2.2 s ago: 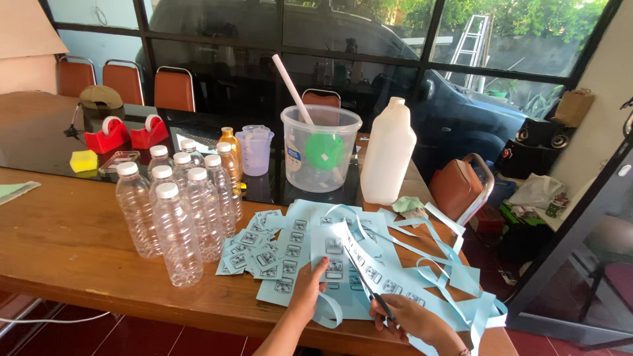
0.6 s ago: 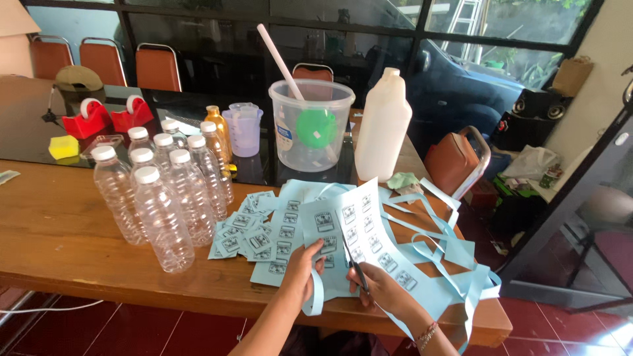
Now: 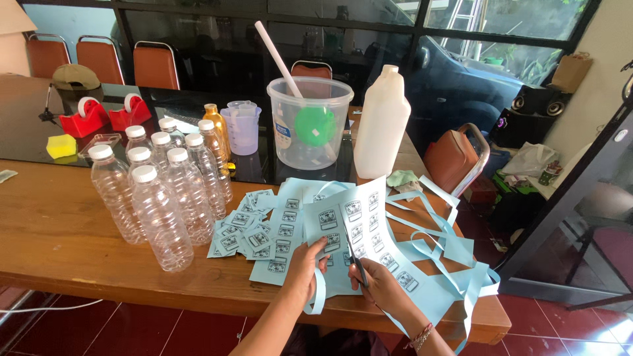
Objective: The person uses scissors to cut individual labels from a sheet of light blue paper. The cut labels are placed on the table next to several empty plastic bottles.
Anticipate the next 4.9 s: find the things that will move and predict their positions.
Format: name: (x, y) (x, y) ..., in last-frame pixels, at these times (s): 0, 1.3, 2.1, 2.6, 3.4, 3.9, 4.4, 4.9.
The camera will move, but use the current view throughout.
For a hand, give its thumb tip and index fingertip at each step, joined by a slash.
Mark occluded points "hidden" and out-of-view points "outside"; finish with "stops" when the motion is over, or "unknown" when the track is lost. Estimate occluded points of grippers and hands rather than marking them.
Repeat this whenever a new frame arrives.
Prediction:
black-handled scissors: (355, 260) (369, 273) (367, 274) (365, 274) (364, 275) (364, 271) (368, 249) (365, 256)
light blue label sheet: (371, 240) (381, 268) (381, 272) (380, 272) (380, 273) (380, 275) (389, 271) (394, 280)
small light blue label: (331, 242) (324, 257) (325, 262) (326, 264) (329, 268) (332, 259) (341, 228) (343, 229)
small light blue label: (327, 220) (334, 236) (335, 241) (338, 243) (341, 247) (347, 240) hidden hidden
left hand: (327, 238)/(328, 244) (327, 252)/(328, 249) (328, 254)/(328, 253) (331, 256)/(330, 257) (332, 260)/(330, 264) (329, 258)/(331, 255) (342, 251)/(336, 268) (345, 234)/(348, 236)
right hand: (350, 264)/(353, 284) (367, 282)/(379, 291) (367, 284)/(381, 291) (362, 283)/(380, 290) (357, 284)/(377, 291) (361, 274)/(372, 286) (364, 257)/(371, 271) (359, 261)/(367, 281)

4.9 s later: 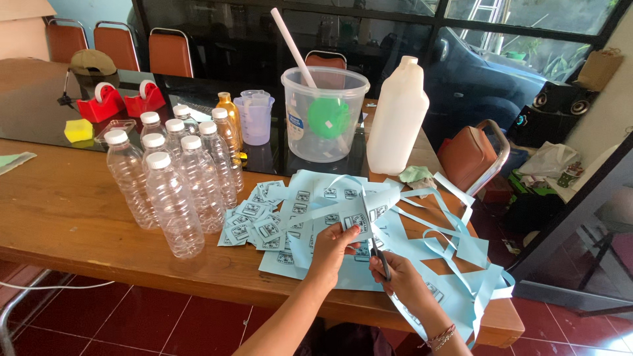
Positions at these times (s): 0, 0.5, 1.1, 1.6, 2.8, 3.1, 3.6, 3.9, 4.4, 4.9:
black-handled scissors: (377, 251) (383, 258) (382, 270) (381, 275) (382, 276) (382, 274) (379, 275) (378, 274) stops
small light blue label: (355, 223) (347, 231) (340, 250) (338, 254) (337, 254) (338, 254) (339, 258) stops
light blue paper offcut with a wide end: (381, 199) (372, 206) (369, 226) (367, 226) (364, 227) (363, 226) (364, 230) (362, 230) (364, 230) (352, 221)
left hand: (357, 228)/(359, 231) (348, 234)/(350, 237) (338, 249)/(322, 254) (337, 251)/(333, 261) (336, 252)/(333, 262) (337, 252)/(331, 262) (338, 253)/(326, 261) stops
right hand: (370, 256)/(378, 276) (380, 266)/(384, 283) (392, 276)/(393, 288) (374, 282)/(398, 287) (375, 280)/(399, 288) (374, 281)/(399, 289) (373, 279)/(397, 292) (372, 279)/(397, 292) (369, 280)/(395, 292) (366, 275)/(392, 289)

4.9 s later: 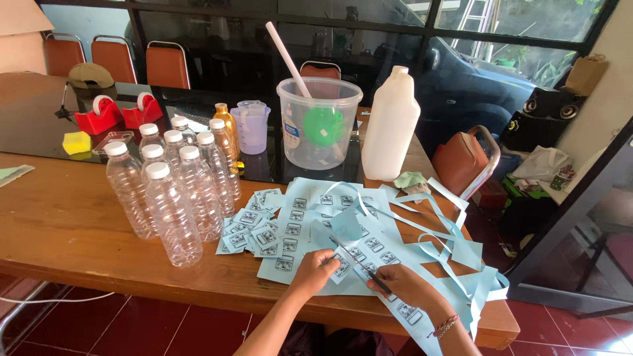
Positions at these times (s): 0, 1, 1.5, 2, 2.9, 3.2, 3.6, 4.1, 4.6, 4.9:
black-handled scissors: (371, 275) (372, 276) (364, 290) (370, 304) (391, 283) (384, 276) (376, 265) stops
light blue label sheet: (398, 277) (398, 277) (396, 266) (390, 265) (392, 269) (392, 265) (390, 259) stops
small light blue label: hidden hidden hidden (326, 243) (333, 233) (339, 231) stops
left hand: (338, 261)/(323, 269) (332, 222)/(328, 205) (329, 225)/(307, 211) (318, 242)/(293, 216) (329, 237)/(335, 232) (339, 240)/(341, 228) (340, 242)/(341, 233) (338, 242)/(343, 239) (337, 244)/(344, 246) (338, 245)/(345, 250)
right hand: (364, 280)/(389, 293) (367, 288)/(387, 293) (374, 309)/(383, 298) (383, 328)/(382, 297) (398, 293)/(400, 313) (392, 281)/(389, 305) (381, 276)/(374, 293) (374, 267)/(371, 286) stops

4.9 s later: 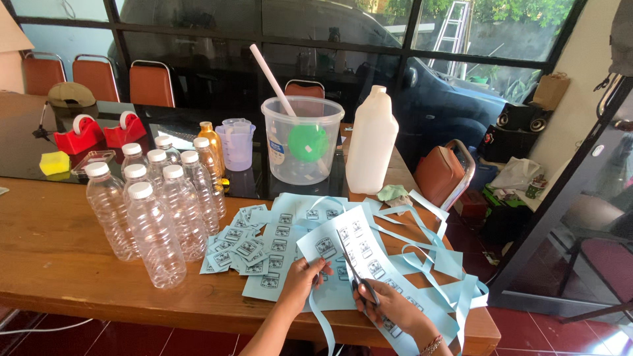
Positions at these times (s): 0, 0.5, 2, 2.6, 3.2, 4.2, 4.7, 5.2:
small light blue label: (325, 247) (325, 249) (329, 254) (329, 254) (330, 255) (319, 262) (312, 263) (311, 262)
left hand: (323, 261)/(330, 265) (323, 261)/(329, 266) (324, 261)/(327, 278) (325, 263)/(328, 277) (327, 264)/(328, 279) (308, 256)/(311, 266) (308, 255)/(313, 255) (304, 255)/(310, 251)
right hand: (358, 286)/(356, 302) (357, 287)/(359, 305) (354, 285)/(358, 301) (354, 283)/(356, 298) (351, 280)/(357, 297) (366, 292)/(376, 302) (356, 302)/(368, 307) (374, 300)/(372, 310)

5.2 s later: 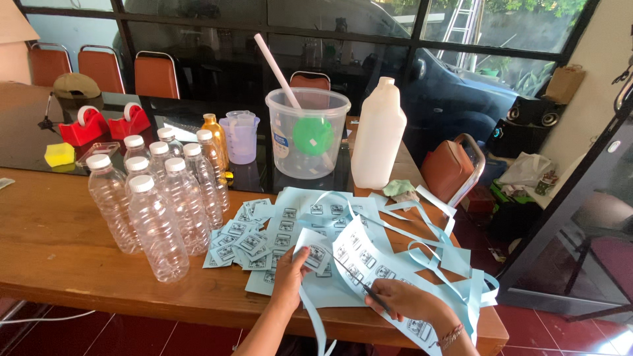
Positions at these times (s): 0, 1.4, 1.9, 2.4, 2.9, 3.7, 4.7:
black-handled scissors: (365, 288) (363, 285) (363, 286) (362, 285) (362, 284) (359, 285) (366, 274)
light blue label sheet: (381, 276) (388, 279) (386, 279) (387, 278) (386, 281) (391, 282) (397, 290)
small light blue label: (315, 257) (321, 264) (319, 265) (321, 266) (324, 269) (328, 278) (356, 243)
left hand: (308, 250)/(313, 246) (315, 257)/(313, 241) (314, 258)/(313, 240) (317, 258)/(314, 239) (322, 262)/(316, 238) (327, 267)/(320, 239) (354, 250)/(355, 255)
right hand: (379, 298)/(377, 308) (362, 293)/(381, 300) (362, 296)/(382, 299) (359, 294)/(379, 300) (357, 294)/(374, 302) (354, 293)/(370, 300) (360, 275)/(352, 288)

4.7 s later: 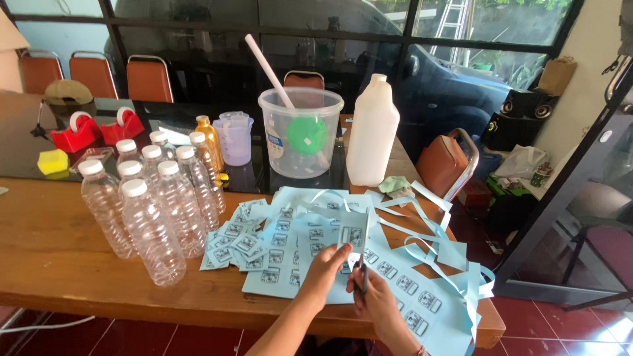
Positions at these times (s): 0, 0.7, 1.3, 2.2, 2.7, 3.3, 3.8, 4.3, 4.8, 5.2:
black-handled scissors: (362, 267) (354, 266) (363, 281) (363, 283) (363, 283) (359, 282) (357, 282) (361, 275) (361, 274) (365, 279)
small light blue label: (351, 236) (333, 246) (321, 262) (321, 263) (320, 264) (322, 267) (323, 270) (281, 238) hidden hidden
small light blue paper scrap: (331, 212) (267, 219) stops
thin light blue paper strip: hidden hidden (318, 236) (317, 237) (316, 237) (318, 237) (320, 240) (313, 213) (313, 213) hidden
left hand: (349, 243)/(351, 249) (335, 245)/(336, 252) (324, 259)/(324, 267) (322, 260)/(326, 265) (322, 260)/(325, 265) (324, 263)/(323, 274) (326, 264)/(321, 276) (287, 243)/(281, 229) (266, 237)/(245, 216) (351, 274)/(357, 268)
right hand: (356, 268)/(349, 281) (351, 271)/(351, 288) (372, 287)/(381, 296) (373, 289)/(378, 298) (359, 291)/(380, 299) (354, 290)/(376, 300) (352, 289)/(373, 301) (354, 282)/(375, 296) (356, 284)/(373, 298) (367, 289)/(368, 299)

